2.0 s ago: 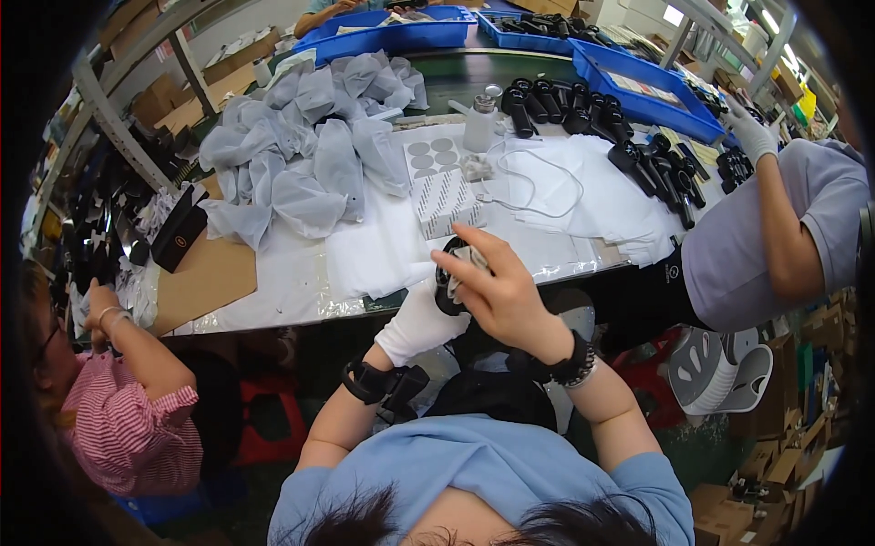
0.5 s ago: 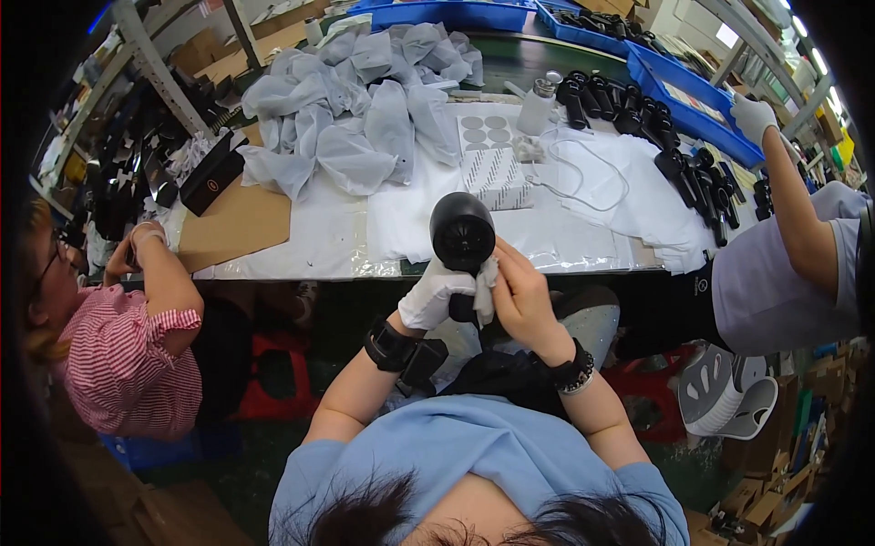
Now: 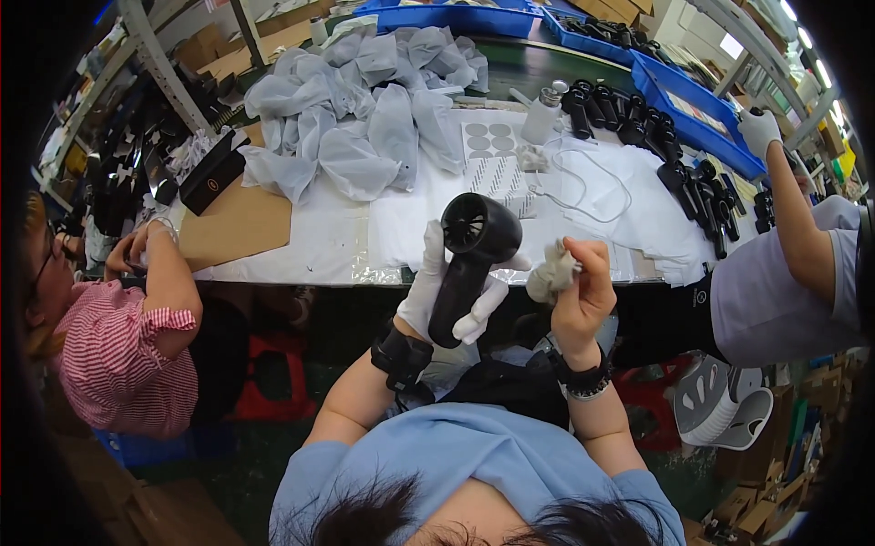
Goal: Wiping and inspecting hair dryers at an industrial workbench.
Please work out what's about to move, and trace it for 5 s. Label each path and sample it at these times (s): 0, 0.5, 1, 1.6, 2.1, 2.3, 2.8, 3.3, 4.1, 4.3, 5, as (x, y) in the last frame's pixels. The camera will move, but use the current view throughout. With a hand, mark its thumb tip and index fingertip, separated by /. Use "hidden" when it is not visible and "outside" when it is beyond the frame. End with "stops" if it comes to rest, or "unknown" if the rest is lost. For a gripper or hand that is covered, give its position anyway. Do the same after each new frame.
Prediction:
black hair dryer: (472, 257) (481, 256) (466, 255) (473, 247) (477, 228) (483, 227) (472, 218) (476, 216) (537, 242) (496, 212) (498, 209)
grey wiping cloth: (551, 274) (508, 244) (477, 286) (481, 341) (556, 341) (551, 280) (468, 289) (501, 268) (545, 241) (556, 234) (545, 219)
left hand: (431, 222)/(516, 260) (439, 219)/(521, 243) (417, 224)/(485, 236) (423, 212)/(499, 237) (425, 197)/(501, 214) (432, 196)/(504, 215) (435, 199)/(487, 212) (460, 195)/(491, 211) (580, 273)/(575, 238) (545, 227)/(541, 216) (443, 185)/(535, 199)
right hand: (565, 269)/(562, 242) (517, 252)/(517, 224) (481, 305)/(477, 287) (489, 354)/(487, 352) (565, 328)/(576, 322) (562, 285)/(571, 274) (483, 306)/(469, 301) (512, 290)/(513, 281) (568, 243)/(554, 233) (565, 239)/(559, 235) (550, 233)/(549, 211)

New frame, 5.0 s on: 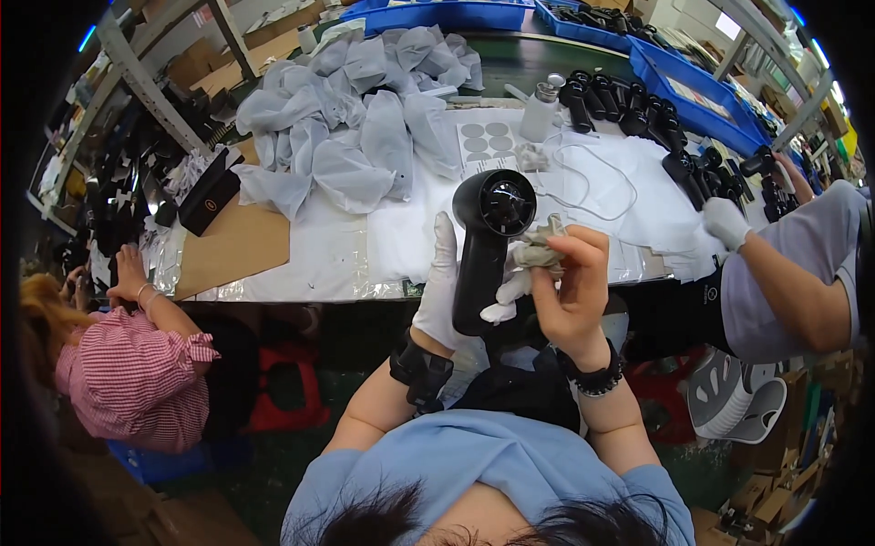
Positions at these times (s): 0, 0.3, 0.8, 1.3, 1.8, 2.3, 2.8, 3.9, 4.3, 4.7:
black hair dryer: (487, 240) (490, 247) (498, 249) (507, 260) (499, 258) (493, 251) (496, 266) (500, 267) (512, 270) (490, 285)
grey wiping cloth: (539, 251) (520, 256) (502, 325) (538, 281) (530, 284) (568, 276) (553, 249) (535, 284) (551, 249) (480, 246)
left hand: (427, 216)/(528, 227) (437, 225)/(521, 230) (430, 237)/(540, 241) (491, 286)/(532, 269) (528, 308)/(533, 281) (469, 298)/(526, 273) (487, 322)/(526, 305) (512, 302)/(515, 297) (514, 303)/(516, 282) (495, 294)/(492, 265)
right hand: (545, 265)/(542, 243) (525, 277)/(511, 268) (518, 346)/(501, 350) (550, 298)/(540, 285) (538, 295)/(534, 273) (574, 269)/(576, 244) (543, 249)/(536, 219) (540, 246)/(514, 229) (560, 257)/(541, 236) (493, 279)/(482, 254)

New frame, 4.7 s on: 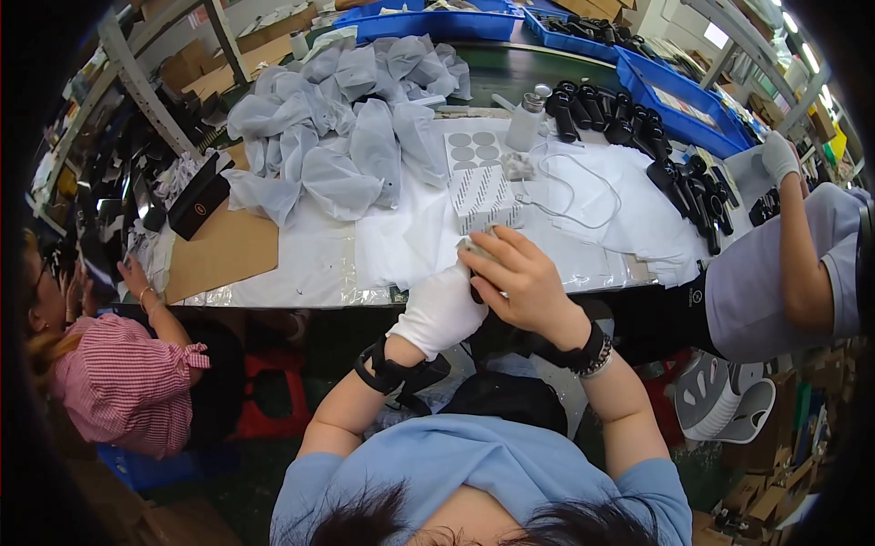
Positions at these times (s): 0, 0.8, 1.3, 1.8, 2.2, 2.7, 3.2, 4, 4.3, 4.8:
black hair dryer: (477, 287) (499, 280) (530, 272) (523, 285) (529, 282) (530, 280) (529, 284) (551, 289) (551, 300) (556, 288)
grey wiping cloth: (468, 248) (521, 276) (550, 292) hidden hidden hidden hidden hidden hidden hidden
left hand: (481, 296)/(479, 268) (500, 304)/(515, 310) (484, 315)/(484, 296) (523, 298)/(528, 288) (530, 300)/(533, 291) (533, 298)/(534, 289) (531, 303)/(532, 295) (442, 244)/(425, 227) (461, 236)/(438, 220) (472, 236)/(460, 223)
right hand: (480, 280)/(469, 256) (543, 262)/(514, 214) (549, 255)/(541, 226) (542, 264)/(532, 239) (557, 255)/(533, 238) (557, 256)/(533, 237) (552, 261)/(535, 242) (560, 298)/(559, 253) (570, 306)/(566, 259) (572, 295)/(569, 253)

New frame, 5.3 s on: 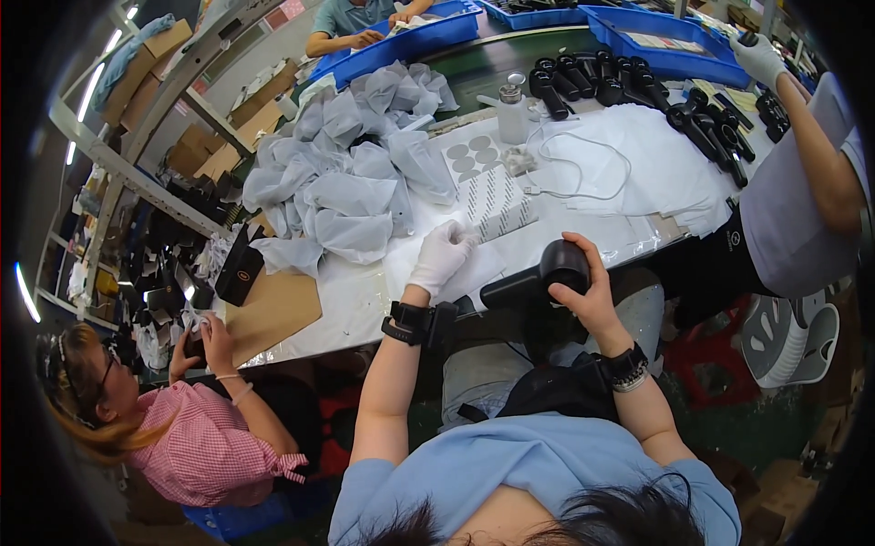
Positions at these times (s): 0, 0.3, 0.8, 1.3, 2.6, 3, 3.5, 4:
black hair dryer: (544, 277) (533, 261) (507, 254) (509, 252) (487, 278) (467, 267) (476, 278) (495, 263)
translucent white bag: (440, 257) (445, 248) (448, 238) (447, 238) (426, 249) (405, 259) (438, 257) (476, 191)
left hand: (473, 242)/(463, 246) (479, 234)/(469, 238) (483, 226)/(471, 233) (447, 235)/(432, 233) (441, 255)/(435, 254) (430, 261)/(428, 261) (448, 274)/(447, 273) (469, 282)/(462, 277)
right hand: (552, 290)/(563, 236) (529, 282)/(555, 223) (499, 284)/(521, 228) (502, 278)/(526, 227) (490, 304)/(505, 274) (487, 272)/(484, 277) (473, 299)/(494, 263) (535, 259)/(478, 282)

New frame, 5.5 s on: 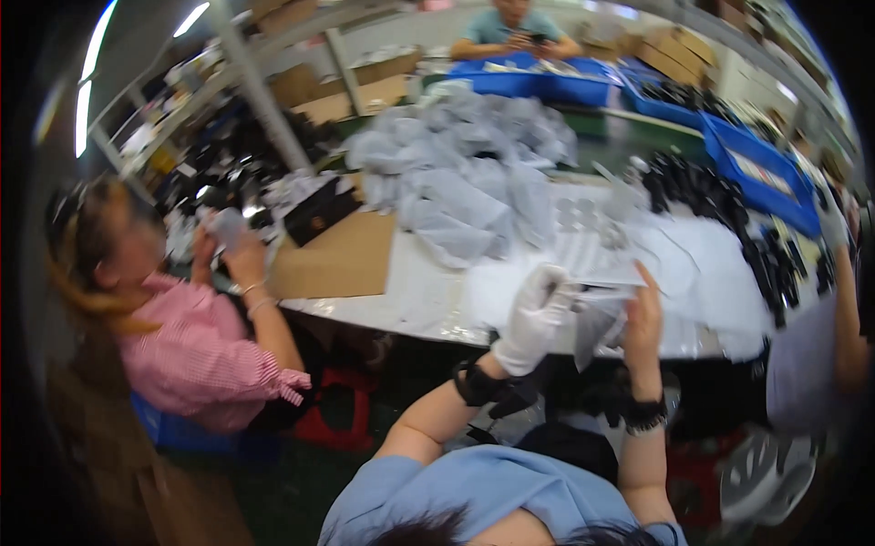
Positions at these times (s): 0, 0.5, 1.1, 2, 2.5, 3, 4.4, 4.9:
black hair dryer: (599, 314) (571, 305) (568, 312) (360, 204) stops
grey wiping cloth: hidden hidden (588, 347) (716, 251) (695, 218) (673, 188) (592, 317) (594, 329)
translucent white bag: (599, 303) (571, 295) (571, 305) (361, 202) (361, 211) stops
black hair dryer: (655, 177) (655, 177) (655, 177) (655, 177) (650, 169) (684, 156) (567, 282) (596, 293)
left hand: (571, 289)/(571, 291) (510, 278)/(514, 279) (550, 373)/(560, 328) (423, 196)/(407, 176) (529, 273)/(518, 251) (525, 274)/(518, 253) (543, 272)/(594, 276) (606, 308)/(601, 282)
right hand: (623, 298)/(626, 276) (588, 312)/(586, 309) (599, 302)/(593, 300) (718, 233)/(715, 222) (647, 175)/(663, 175) (681, 168)/(681, 172) (598, 313)/(619, 277) (599, 312)/(603, 287)

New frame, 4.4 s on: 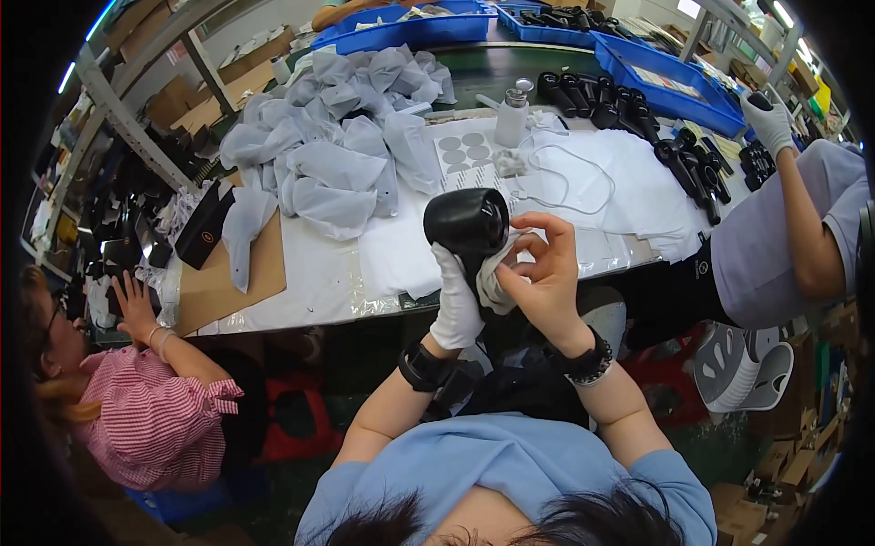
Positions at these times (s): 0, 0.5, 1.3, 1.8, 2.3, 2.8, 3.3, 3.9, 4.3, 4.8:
grey wiping cloth: (498, 278) (507, 288) (518, 299) (525, 307) (544, 314) (528, 318) (582, 305) (588, 297) (594, 272) (588, 270)
black hair dryer: (468, 235) (518, 229) (525, 246) (521, 228) (550, 217) (539, 220) (555, 222) (570, 206) stops
left hand: (421, 238)/(491, 224) (515, 260)/(503, 228) (542, 266)/(506, 218) (482, 200)/(490, 185) (480, 221)/(534, 220) (480, 229)/(534, 236) (497, 224)/(563, 259) (520, 223)/(578, 262) (522, 224)/(576, 263) (527, 223)/(574, 264)
right hand: (505, 270)/(521, 220) (509, 267)/(505, 235) (489, 297)/(488, 274) (506, 319)/(499, 308) (540, 311)/(517, 313) (523, 319)/(504, 323) (561, 309)/(570, 313) (576, 305)/(576, 300) (588, 282)/(587, 276) (576, 278)/(582, 258)

